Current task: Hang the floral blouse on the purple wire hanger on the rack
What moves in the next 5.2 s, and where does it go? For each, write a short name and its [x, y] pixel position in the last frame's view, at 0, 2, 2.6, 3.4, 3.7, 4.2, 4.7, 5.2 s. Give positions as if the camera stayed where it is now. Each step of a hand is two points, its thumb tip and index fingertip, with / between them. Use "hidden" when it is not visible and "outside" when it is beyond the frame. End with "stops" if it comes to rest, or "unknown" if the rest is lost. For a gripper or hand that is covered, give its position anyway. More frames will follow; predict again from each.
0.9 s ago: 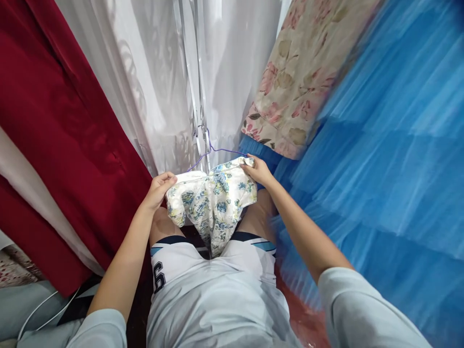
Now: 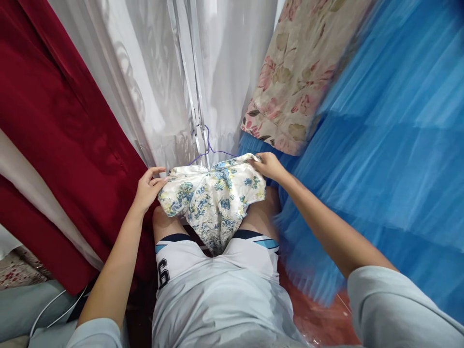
white blouse with blue floral print: [212, 198] hidden [198, 204] [199, 206] [198, 203] [197, 201] [202, 205] [202, 203]
purple wire hanger: [211, 162] hidden [196, 168] [196, 168] [196, 168] [196, 168] [196, 168] [199, 165]
right hand: [248, 162]/[254, 168] [239, 259]/[228, 258] [217, 220]/[217, 218] [213, 217]/[216, 224] [209, 218]/[212, 223] [203, 179]/[206, 189] [203, 178]/[205, 185] [201, 194]/[201, 197]

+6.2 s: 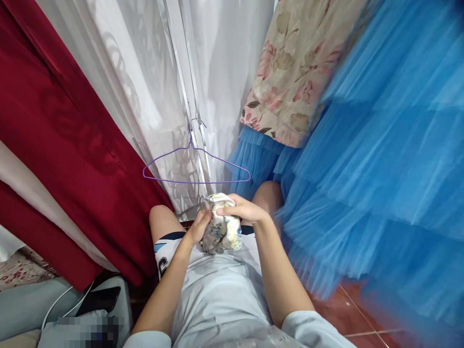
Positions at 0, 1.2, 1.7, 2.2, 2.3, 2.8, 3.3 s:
white blouse with blue floral print: [220, 225] [199, 205] [203, 203] [188, 199] [188, 199] [199, 200] [201, 200]
purple wire hanger: [195, 164] [195, 164] [195, 164] [182, 160] [182, 160] [192, 160] [193, 160]
right hand: [220, 214]/[219, 214] [226, 178]/[223, 173] [237, 169]/[233, 167] [236, 173]/[233, 181] [237, 173]/[235, 181] [250, 168]/[242, 171] [255, 167]/[248, 168]

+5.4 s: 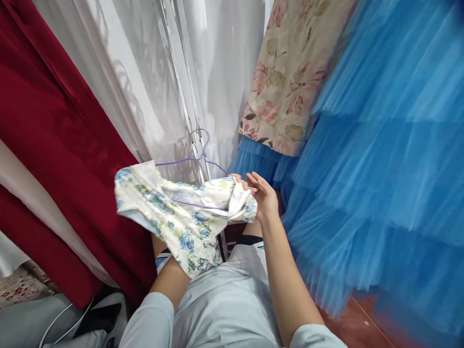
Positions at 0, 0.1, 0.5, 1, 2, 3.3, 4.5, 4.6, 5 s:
white blouse with blue floral print: [185, 215] [195, 209] [196, 211] [207, 212] [211, 202] [214, 202] [218, 198] [215, 196] [212, 209]
right hand: [257, 181]/[254, 175] [263, 181]/[259, 175] [262, 184]/[258, 178] [261, 186]/[265, 181] [208, 224]/[214, 229] [215, 227]/[223, 229] [209, 218]/[213, 225] [210, 208]/[210, 213] [211, 181]/[208, 183]

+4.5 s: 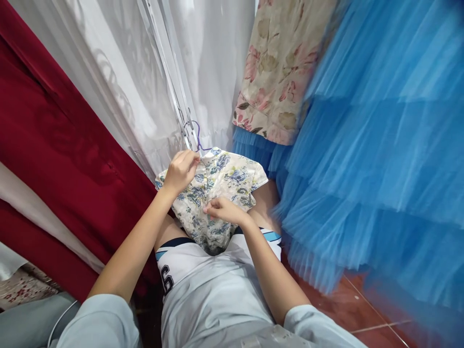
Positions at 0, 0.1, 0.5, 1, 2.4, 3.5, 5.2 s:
white blouse with blue floral print: [212, 191] [210, 189] [207, 203] [204, 202] [213, 227] [247, 225] [200, 208]
purple wire hanger: [201, 152] [201, 152] [201, 152] [201, 152] [201, 152] [201, 152] [200, 166]
left hand: [196, 163]/[200, 163] [198, 166]/[201, 165] [198, 173]/[207, 165] [188, 157]/[194, 150] [222, 194]/[220, 192] [233, 252]/[236, 233] [152, 175]/[154, 176]
right hand: [204, 212]/[209, 218] [205, 202]/[206, 206] [204, 174]/[202, 177] [204, 176]/[206, 181] [220, 225]/[220, 224] [246, 189]/[245, 192] [245, 178]/[247, 170]

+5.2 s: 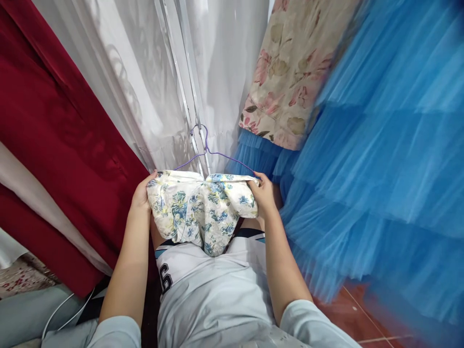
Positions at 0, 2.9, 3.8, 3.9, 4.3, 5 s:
white blouse with blue floral print: [204, 208] [216, 198] hidden hidden hidden [197, 205]
purple wire hanger: [207, 166] [212, 156] hidden hidden hidden [195, 169]
right hand: [250, 181]/[253, 173] [284, 166]/[265, 164] [263, 301]/[203, 237] [254, 280]/[207, 229] [241, 250]/[212, 223] [211, 220]/[213, 220]

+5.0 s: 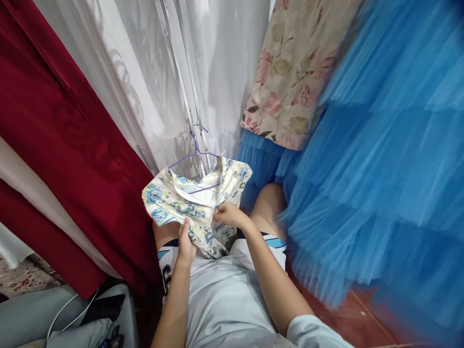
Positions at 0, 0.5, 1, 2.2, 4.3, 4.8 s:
white blouse with blue floral print: [199, 206] [198, 207] [199, 200] [204, 201] [232, 200] [237, 191]
left hand: [184, 219]/[189, 213] [189, 225]/[165, 224] [213, 220]/[217, 217] [206, 172]/[206, 168] [230, 195]/[231, 200] [236, 202]/[240, 207]
right hand: [213, 221]/[215, 222] [216, 217]/[217, 224] [218, 227]/[222, 231] [210, 202]/[211, 211] [232, 193]/[228, 196] unknown

